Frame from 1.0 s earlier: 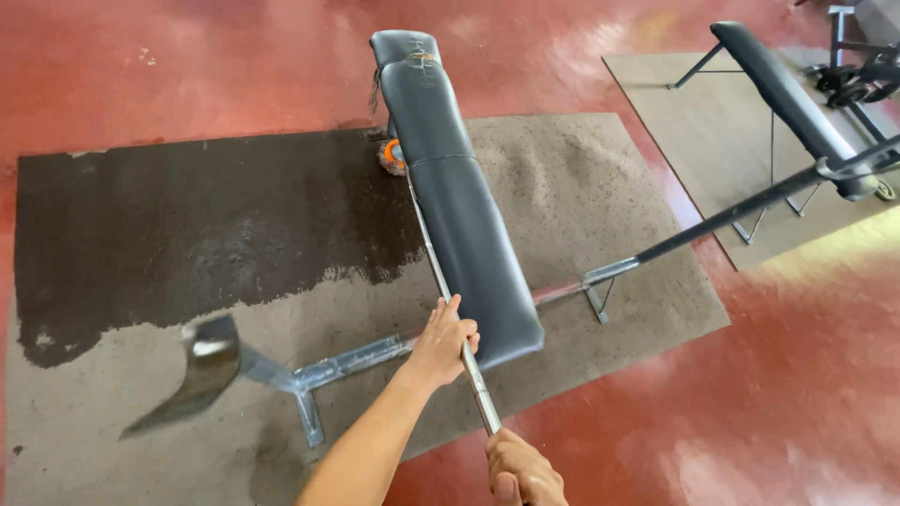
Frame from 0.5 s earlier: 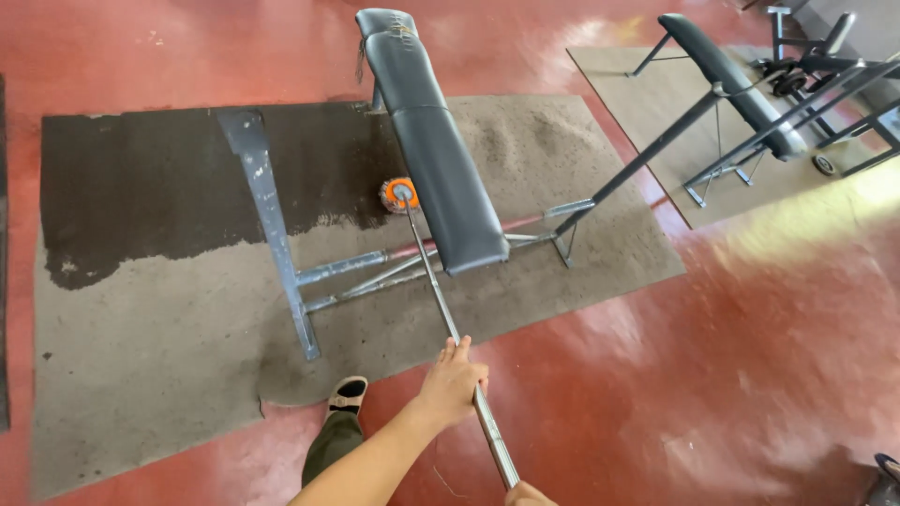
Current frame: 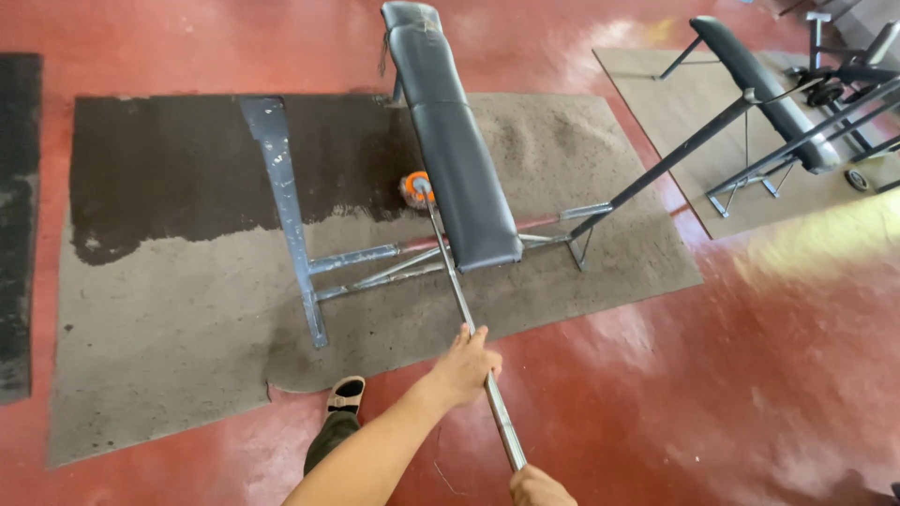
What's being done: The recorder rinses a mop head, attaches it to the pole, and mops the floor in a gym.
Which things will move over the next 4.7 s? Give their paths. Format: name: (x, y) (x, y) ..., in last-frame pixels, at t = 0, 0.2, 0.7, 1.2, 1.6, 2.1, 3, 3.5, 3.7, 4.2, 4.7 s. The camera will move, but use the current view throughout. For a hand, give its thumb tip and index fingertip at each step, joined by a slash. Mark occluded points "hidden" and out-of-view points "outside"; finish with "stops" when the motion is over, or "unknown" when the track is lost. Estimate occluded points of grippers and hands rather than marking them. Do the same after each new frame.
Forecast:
mop with metal pole and round orange head: (465, 315) (457, 269) (436, 201) (413, 332) (481, 238) outside outside outside outside outside outside
left hand: (482, 377)/(491, 373) (473, 336)/(478, 332) (451, 267)/(452, 268) (473, 383)/(463, 373) (368, 410)/(357, 354) (79, 236)/(79, 190) outside outside outside outside outside
right hand: (524, 486)/(517, 496) (502, 424)/(511, 442) (454, 314)/(468, 340) outside (534, 182)/(558, 183) outside outside outside outside outside outside

